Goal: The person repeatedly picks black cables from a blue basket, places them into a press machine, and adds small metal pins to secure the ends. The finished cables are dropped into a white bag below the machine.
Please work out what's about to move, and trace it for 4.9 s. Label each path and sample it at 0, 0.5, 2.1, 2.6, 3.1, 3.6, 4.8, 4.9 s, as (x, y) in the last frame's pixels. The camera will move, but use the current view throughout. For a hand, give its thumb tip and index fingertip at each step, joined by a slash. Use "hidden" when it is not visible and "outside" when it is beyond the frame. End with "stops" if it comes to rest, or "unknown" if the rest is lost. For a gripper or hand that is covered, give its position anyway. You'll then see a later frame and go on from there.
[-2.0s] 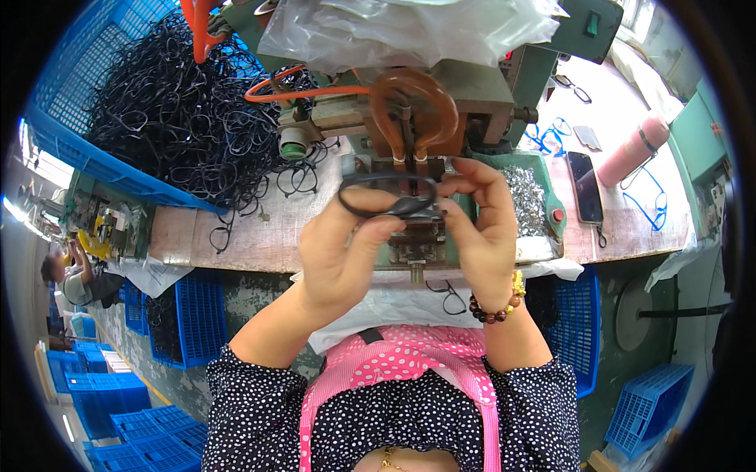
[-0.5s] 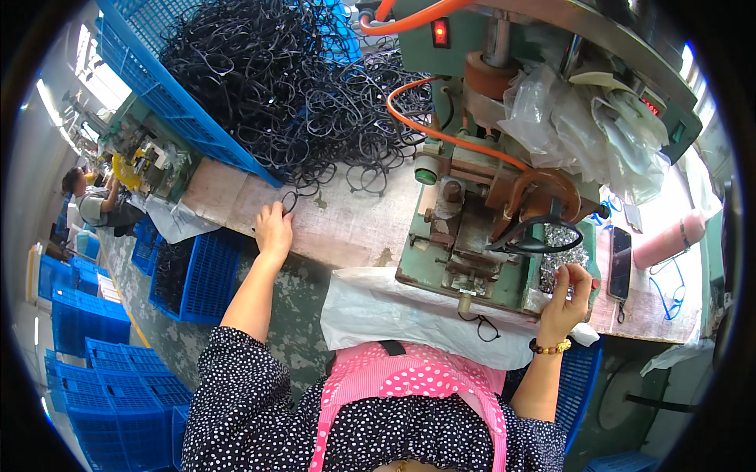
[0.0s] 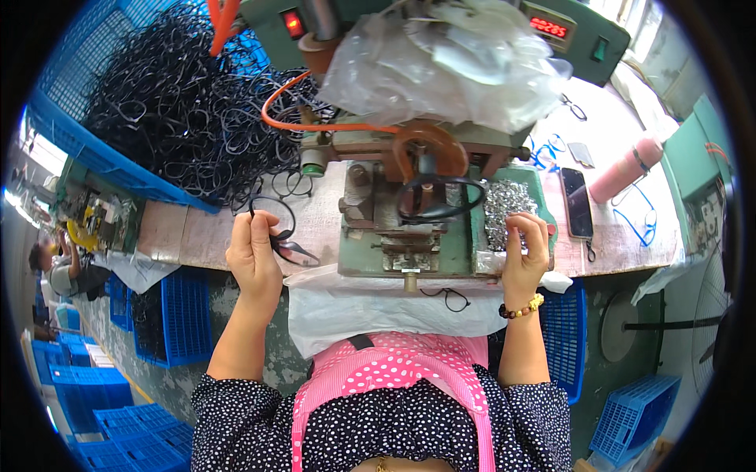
black eyeglass frame: (441, 201) (441, 201) (441, 201) (441, 201) (414, 357) (451, 318) stops
black eyeglass frame: (279, 232) (304, 182) (419, 202) (410, 179) (410, 179) (410, 179) hidden hidden
black eyeglass frame: hidden hidden hidden hidden hidden (243, 208) (307, 232) (308, 233)
left hand: (258, 216)/(272, 222) (306, 205)/(321, 183) (410, 224)/(405, 209) (377, 236)/(382, 216) (389, 366)/(401, 359) (366, 265)/(370, 254) (297, 235)/(307, 230) (294, 235)/(304, 234)
right hand: (513, 226)/(510, 221) (490, 215)/(495, 210) (508, 231)/(514, 215) (507, 222)/(511, 217) (510, 221)/(516, 217) (512, 228)/(510, 221) stops

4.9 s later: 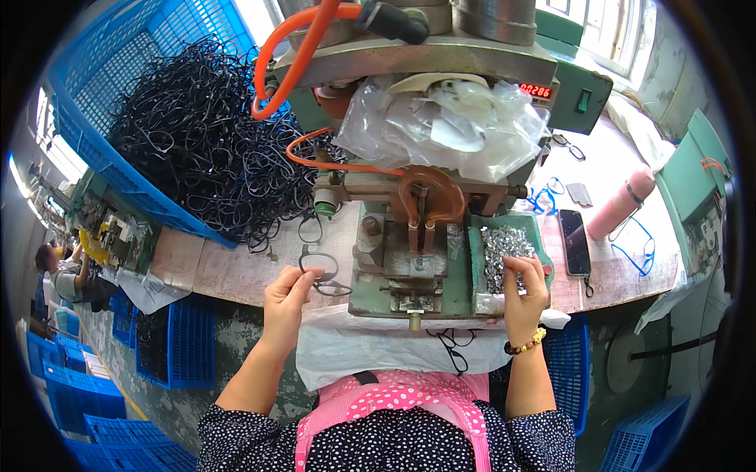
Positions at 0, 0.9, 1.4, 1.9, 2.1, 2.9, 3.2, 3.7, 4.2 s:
black eyeglass frame: (323, 274) (333, 211) (337, 209) (356, 252) (418, 253) (440, 245) (456, 258) (447, 248) (447, 248)
black eyeglass frame: (311, 225) (311, 225) (311, 225) (311, 225) (311, 225) (311, 225) (311, 225) (313, 230) (342, 259)
left hand: (310, 275)/(319, 275) (326, 222)/(333, 206) (328, 221)/(334, 205) (356, 264)/(357, 249) (404, 274)/(407, 257) (421, 274)/(418, 256) (431, 277)/(425, 258) (324, 240)/(317, 225) (337, 267)/(344, 251)
right hand: (509, 271)/(507, 263) (424, 261)/(442, 228) (421, 262)/(443, 218) (438, 258)/(448, 214) (460, 254)/(459, 227) (501, 277)/(504, 269) (505, 263)/(507, 261) (505, 266)/(508, 261) (506, 269)/(504, 263)

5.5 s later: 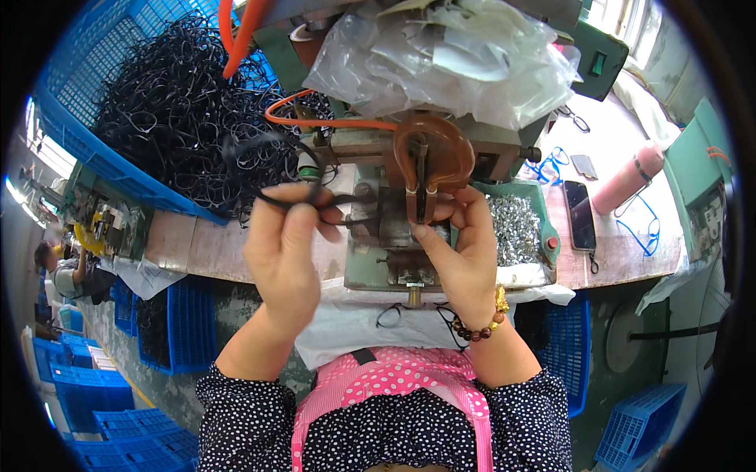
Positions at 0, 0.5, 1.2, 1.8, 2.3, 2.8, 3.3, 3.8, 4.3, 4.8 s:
black eyeglass frame: (305, 189) (424, 217) (447, 222) (457, 218) (457, 218) (457, 218) (457, 218) hidden hidden hidden
black eyeglass frame: hidden hidden hidden (280, 175) (307, 221) (291, 230) (266, 235) (303, 172) (380, 238) (417, 220)
left hand: (307, 211)/(318, 197) (401, 239)/(406, 225) (424, 246)/(415, 232) (288, 164)/(280, 158) (315, 258)/(308, 249) (299, 237)/(292, 242) (274, 236)/(278, 232) (300, 194)/(303, 174) (366, 245)/(375, 224) (396, 241)/(401, 226)
right hand: (421, 231)/(442, 187) (521, 227)/(532, 203) (497, 249)/(503, 242) (515, 239)/(517, 235) (515, 243)/(515, 238) (513, 240)/(510, 233) (516, 241)/(513, 236) (426, 230)/(447, 193) (443, 231)/(456, 192) (552, 227)/(557, 205)

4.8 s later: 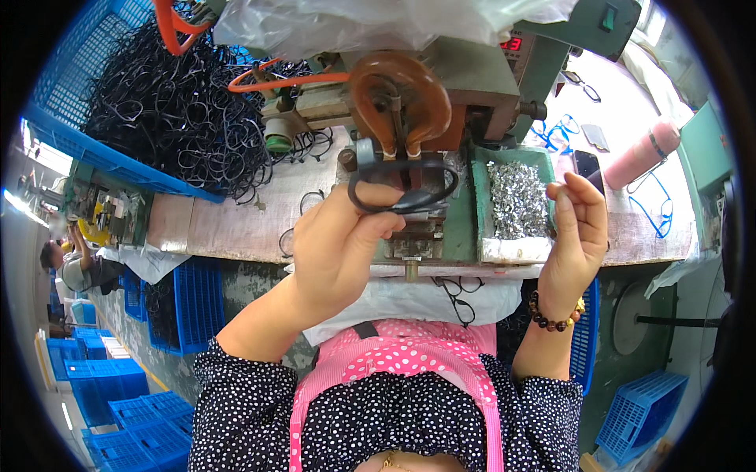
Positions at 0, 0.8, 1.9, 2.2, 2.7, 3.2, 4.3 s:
black eyeglass frame: (403, 189) (426, 204) (423, 304) stops
black eyeglass frame: (301, 221) (301, 221) (291, 219) (296, 227) (294, 261) (293, 260) (290, 137)
left hand: (383, 212)/(388, 195) (405, 223)/(404, 202) (276, 219)/(274, 215) (291, 231)/(274, 206) (284, 257)/(284, 248) (285, 255)/(274, 231) (284, 150)/(287, 140)
right hand: (562, 199)/(567, 175) (499, 209)/(509, 190) (510, 216)/(512, 211) (523, 209)/(520, 200) (517, 220)/(517, 208) (508, 227)/(509, 216) (416, 203)/(437, 163)

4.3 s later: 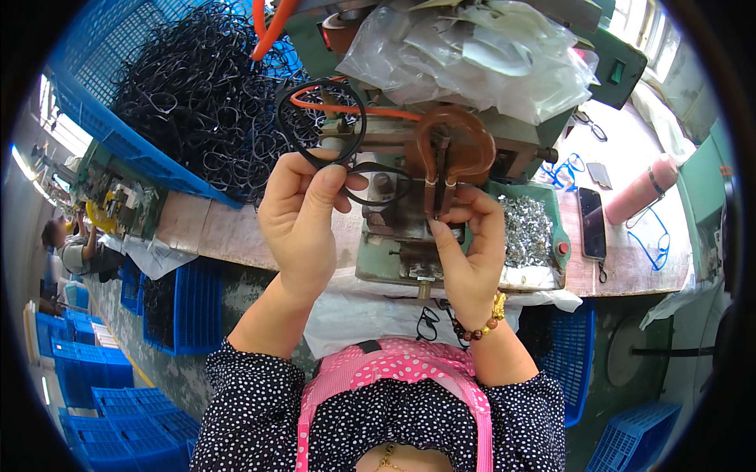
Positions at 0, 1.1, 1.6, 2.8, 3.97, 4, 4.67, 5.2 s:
black eyeglass frame: (345, 156) (432, 212) (458, 228) hidden hidden hidden hidden hidden
black eyeglass frame: hidden hidden hidden (320, 243) (334, 293) (333, 294) (330, 157) (428, 223)
left hand: (332, 166)/(334, 158) (421, 236)/(416, 221) (442, 241)/(432, 220) (329, 223)/(326, 224) (339, 296)/(338, 290) (337, 297)/(335, 292) (323, 177)/(327, 161) (403, 239)/(413, 225)
right hand: (436, 227)/(458, 193) (519, 250)/(521, 237) (473, 255)/(475, 246) (534, 235)/(537, 225) (534, 246)/(531, 241) (533, 247)/(530, 242) (435, 225)/(456, 193) (474, 228)/(486, 195)

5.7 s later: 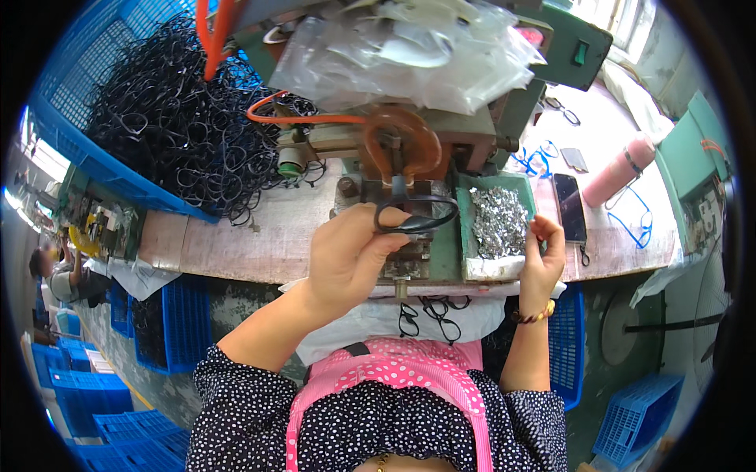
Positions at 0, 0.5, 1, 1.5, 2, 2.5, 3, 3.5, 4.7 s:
black eyeglass frame: hidden hidden (230, 157) (249, 175) (259, 218) (268, 190) (279, 163) (283, 173) (422, 210)
left hand: (396, 240)/(397, 223) (345, 211)/(341, 198) (240, 159)/(233, 161) (246, 177)/(251, 179) (238, 216)/(252, 208) (255, 207)/(264, 189) (269, 178)/(274, 157) (274, 186)/(282, 167) (401, 238)/(398, 221)
right hand: (530, 228)/(535, 217) (499, 227)/(499, 221) (508, 230)/(509, 226) (509, 233)/(503, 225) (509, 233)/(510, 224) (440, 226)/(445, 214) (398, 227)/(420, 189) (400, 228)/(420, 187) (503, 245)/(507, 231)

